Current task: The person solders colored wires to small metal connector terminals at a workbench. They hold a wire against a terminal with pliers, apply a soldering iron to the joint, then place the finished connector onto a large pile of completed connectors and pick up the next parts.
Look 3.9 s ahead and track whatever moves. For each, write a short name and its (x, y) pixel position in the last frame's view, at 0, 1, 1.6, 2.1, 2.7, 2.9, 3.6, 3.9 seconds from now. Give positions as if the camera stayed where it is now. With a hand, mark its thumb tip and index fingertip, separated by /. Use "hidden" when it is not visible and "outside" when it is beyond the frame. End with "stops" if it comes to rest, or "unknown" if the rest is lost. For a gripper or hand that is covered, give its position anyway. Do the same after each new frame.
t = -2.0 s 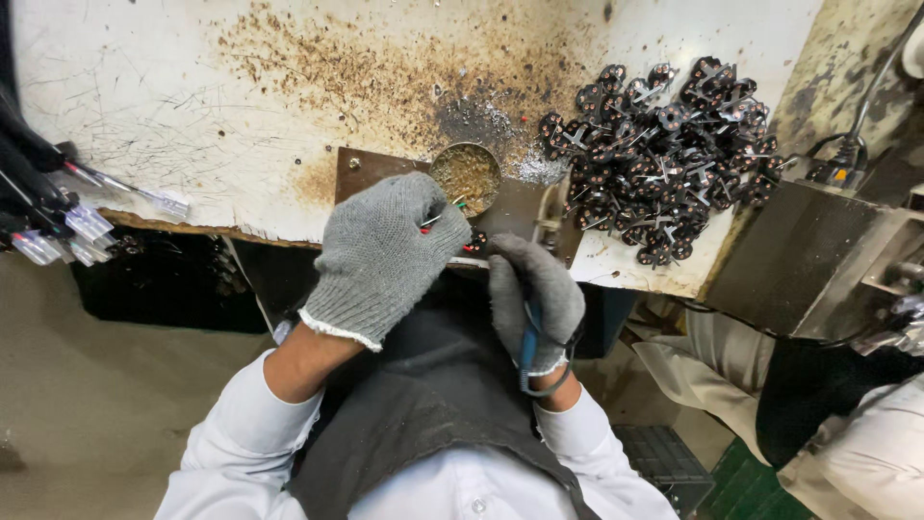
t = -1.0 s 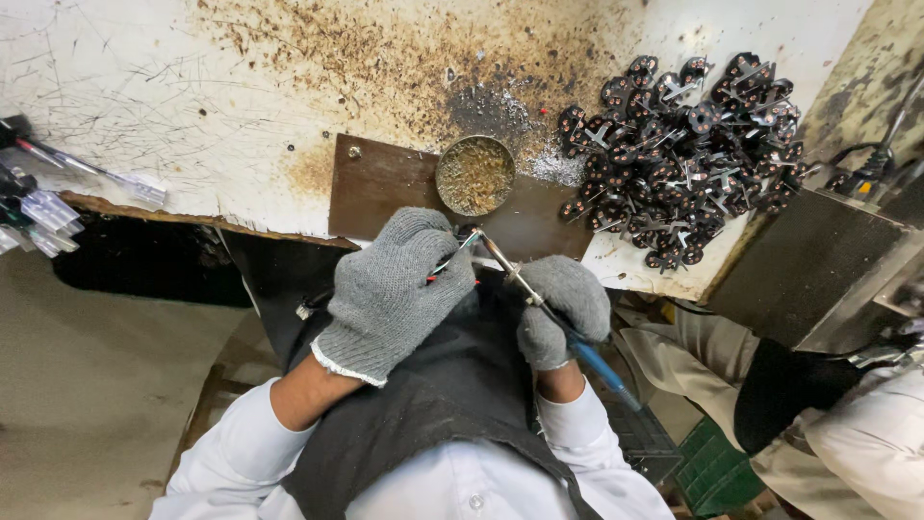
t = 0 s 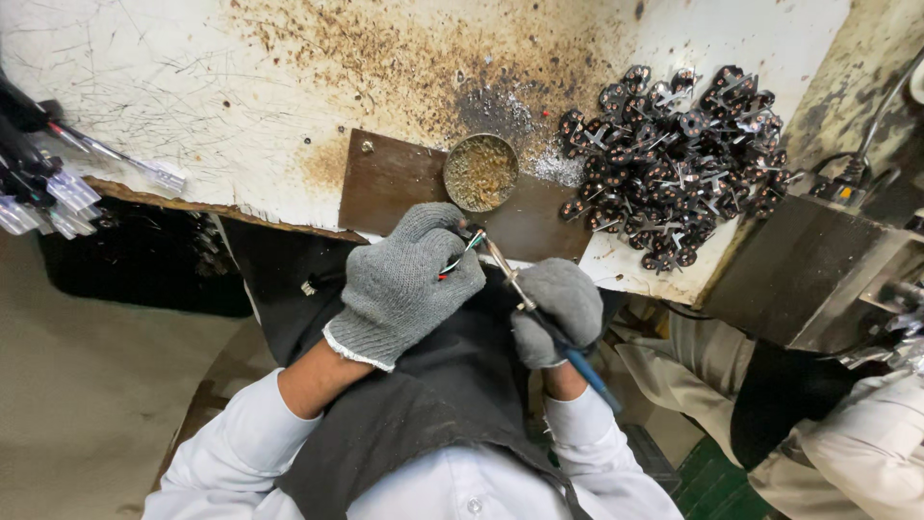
blue-handled soldering iron: (544, 321) (532, 319) (536, 319) (622, 297) (602, 281) (553, 270) (581, 295) (581, 311)
black cable with colored wires: (448, 269) (452, 268) (449, 268) (447, 267) (441, 265) (396, 254) (470, 273) (481, 276)
round black connector with metal terminals: (471, 231) (473, 232) (474, 234) (475, 233) (467, 237) (428, 221) (487, 248) (493, 241)
left hand: (473, 255)/(462, 242) (475, 257)/(463, 240) (473, 261)/(455, 250) (468, 256)/(453, 247) (459, 253)/(440, 246) (421, 242)/(406, 236) (476, 293)/(473, 261) (474, 298)/(474, 275)
right hand: (514, 313)/(521, 289) (506, 303)/(515, 281) (513, 293)/(521, 283) (586, 280)/(603, 258) (581, 271)/(610, 237) (538, 251)/(563, 216) (556, 278)/(580, 254) (529, 292)/(573, 275)

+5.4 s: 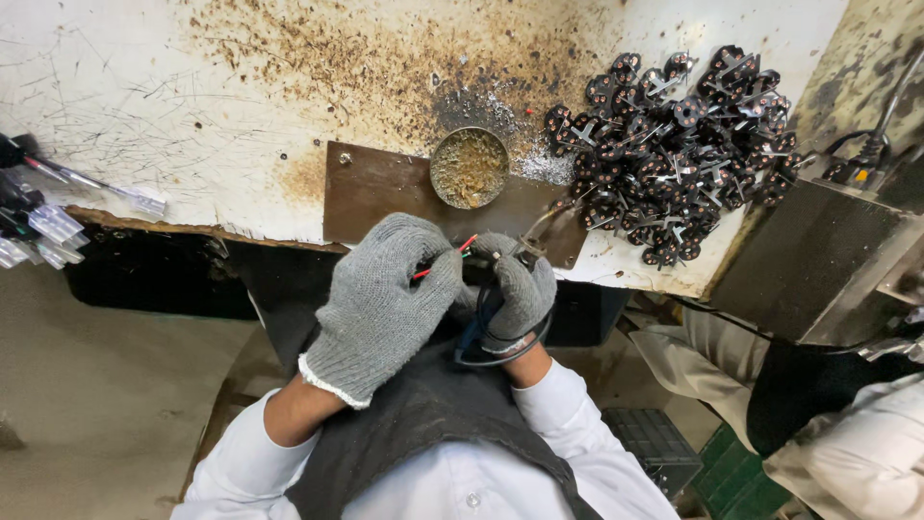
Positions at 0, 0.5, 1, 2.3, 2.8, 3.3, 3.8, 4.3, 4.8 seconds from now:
blue-handled soldering iron: (505, 279) (507, 277) (508, 278) (529, 319) (548, 313) (545, 320) (527, 326) (553, 318) (586, 287)
round black connector with metal terminals: (474, 260) (458, 239) stops
right hand: (450, 269)/(488, 254) (469, 248)/(483, 252) (472, 251)/(486, 254) (496, 306)/(501, 284) (508, 303)/(510, 282) (504, 299)/(508, 283) (495, 319)/(505, 290) (513, 297)/(513, 281) (574, 280)/(608, 243)

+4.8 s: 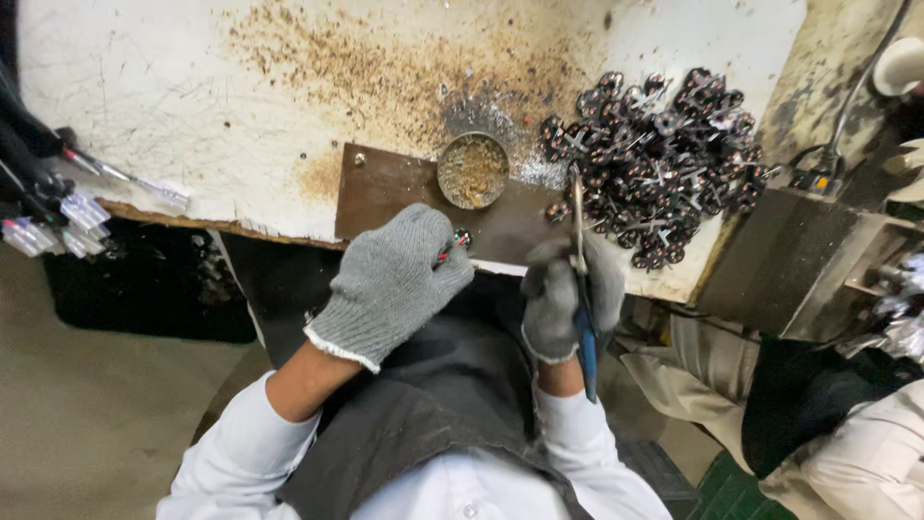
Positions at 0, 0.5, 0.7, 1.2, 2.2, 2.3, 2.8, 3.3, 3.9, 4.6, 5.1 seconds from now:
blue-handled soldering iron: (582, 286) (547, 272) (566, 254) (531, 279) (578, 272) (572, 277) (532, 276) (554, 260) (508, 280) (517, 295) (526, 277)
black cable with colored wires: (443, 256) (441, 242) (369, 249) (399, 249) (399, 248) (401, 248) (404, 248) (406, 248) (411, 245) (362, 290) hidden
round black connector with metal terminals: (462, 238) (449, 233) (388, 223) (418, 224) (422, 224) (423, 222) (425, 223) (426, 223) (426, 223) (412, 227) hidden
round black connector with metal terminals: hidden hidden hidden hidden hidden (549, 244) (497, 214) (529, 203) (528, 237) (516, 226) (508, 219)
left hand: (466, 251)/(439, 249) (443, 248)/(426, 248) (393, 239)/(374, 244) (414, 243)/(394, 246) (421, 238)/(400, 245) (422, 238)/(401, 244) (425, 239)/(404, 241) (429, 241)/(407, 241) (431, 240)/(410, 236) (364, 283)/(347, 253) unknown
right hand: (570, 280)/(601, 245) (519, 242)/(524, 235) (526, 226)/(540, 211) (506, 257)/(508, 240) (548, 242)/(571, 232) (547, 243)/(562, 231) (502, 243)/(524, 219) (526, 226)/(540, 202) (473, 256)/(495, 231) (497, 264)/(498, 256) (524, 243)/(542, 221)

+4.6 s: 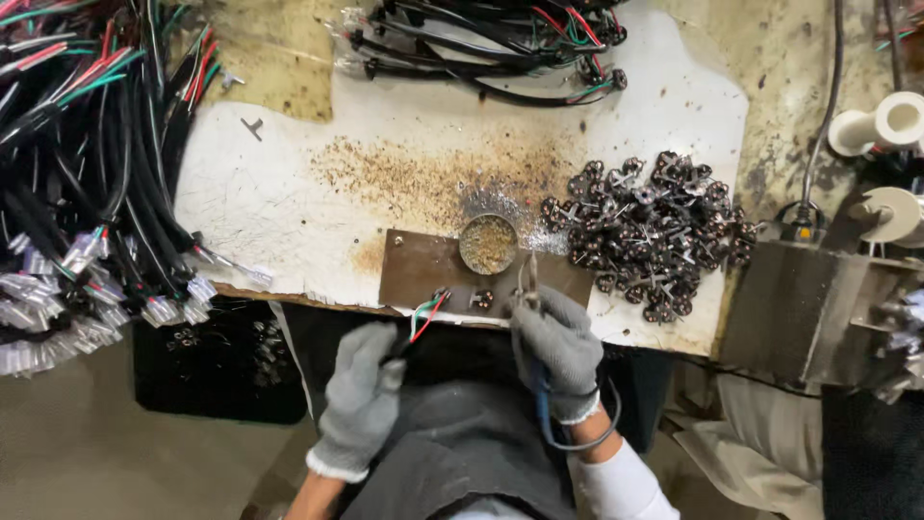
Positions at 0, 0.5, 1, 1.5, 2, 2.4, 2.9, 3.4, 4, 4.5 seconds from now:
blue-handled soldering iron: (534, 347) (543, 333) (589, 354) (545, 362) (556, 351) (571, 346) (572, 346) (579, 360) (570, 341) (584, 326)
black cable with colored wires: hidden hidden hidden (483, 368) (490, 347) (494, 358) (490, 367) (471, 369) (500, 369) (459, 304)
right hand: (515, 321)/(513, 312) (538, 302)/(551, 282) (573, 324)/(590, 301) (561, 364)/(565, 347) (515, 355)/(552, 318) (518, 356)/(552, 316) (519, 360)/(555, 315) (513, 385)/(563, 335) (514, 362)/(556, 308) (537, 315)/(581, 289)

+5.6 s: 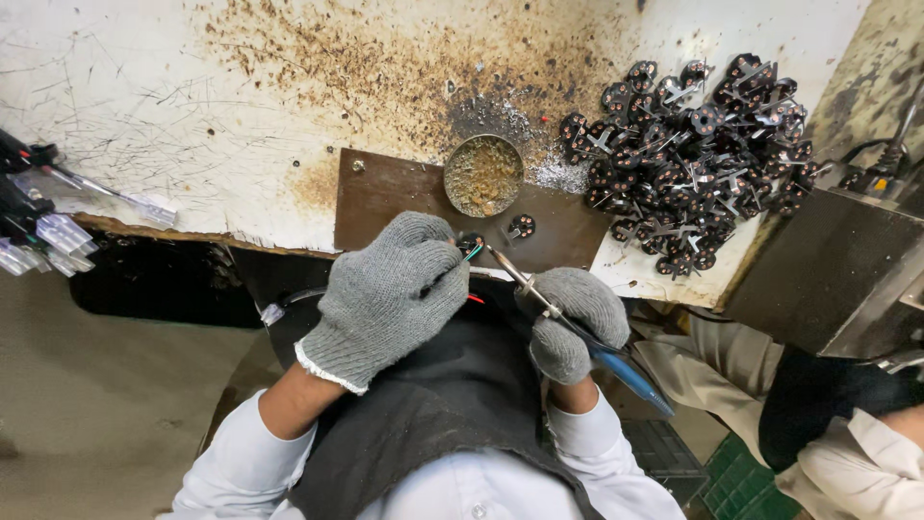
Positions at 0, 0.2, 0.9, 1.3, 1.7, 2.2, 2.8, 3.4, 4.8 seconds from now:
blue-handled soldering iron: (575, 329) (566, 330) (554, 336) (580, 327) (563, 331) (551, 336) (537, 334) (645, 295) (622, 318)
round black connector with metal terminals: (471, 243) (471, 243) (469, 243) (470, 243) (472, 241) (469, 244) (470, 244) (471, 240) (446, 236)
black cable with colored wires: (440, 279) (442, 278) (441, 282) (441, 279) (449, 274) (452, 273) (453, 270) (444, 280) (412, 275)
left hand: (465, 270)/(456, 257) (464, 274)/(455, 260) (464, 277)/(456, 259) (466, 273)/(456, 261) (467, 276)/(457, 261) (466, 271)/(465, 250) (468, 268)/(457, 258) (470, 268)/(457, 262) (442, 257)/(421, 255)
right hand: (530, 313)/(533, 293) (521, 316)/(529, 294) (513, 322)/(523, 295) (535, 321)/(541, 289) (523, 317)/(533, 291) (513, 326)/(522, 299) (514, 316)/(522, 292) (607, 286)/(642, 253) (579, 290)/(623, 274)

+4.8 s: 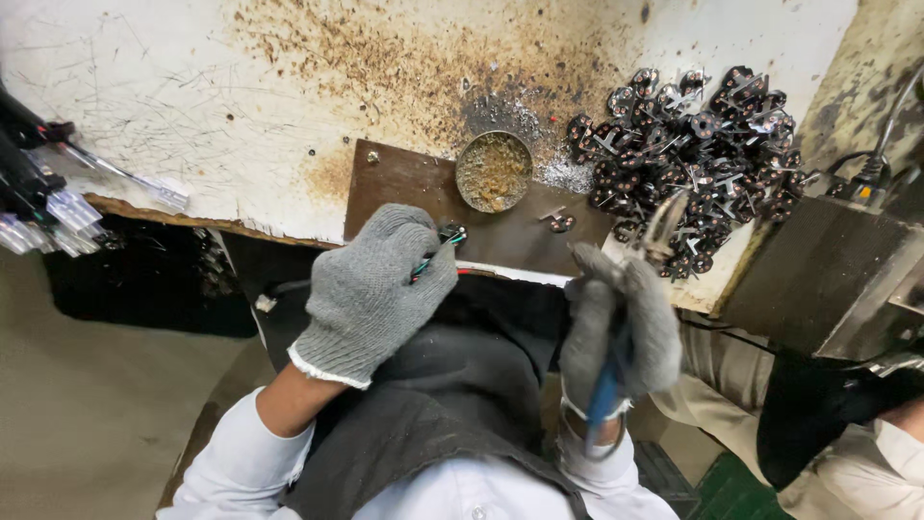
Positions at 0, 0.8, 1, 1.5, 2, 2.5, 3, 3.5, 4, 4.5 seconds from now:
blue-handled soldering iron: (628, 311) (569, 320) (562, 318) (698, 361) (590, 293) (524, 305) (565, 309) (571, 298) (569, 295) (564, 284)
round black connector with metal terminals: (453, 233) (468, 236) (468, 237) (468, 234) (466, 236) (470, 245) (507, 277) (509, 276) (505, 273) (483, 229)
black cable with colored wires: (420, 269) (441, 270) (445, 266) (447, 265) (440, 270) (459, 286) (497, 298) (502, 299) (499, 302) (447, 239)
left hand: (450, 253)/(429, 249) (464, 256)/(445, 250) (466, 261)/(447, 248) (464, 256)/(447, 245) (462, 259)/(442, 255) (469, 303)/(465, 273) (498, 321)/(496, 299) (500, 325)/(499, 305) (493, 317)/(489, 300) (470, 236)/(454, 238)
right hand: (585, 285)/(629, 268) (534, 298)/(530, 279) (526, 309)/(524, 288) (651, 322)/(663, 302) (570, 307)/(597, 267) (484, 299)/(491, 286) (504, 320)/(561, 273) (510, 308)/(567, 260) (530, 306)/(587, 253) (523, 259)/(531, 253)

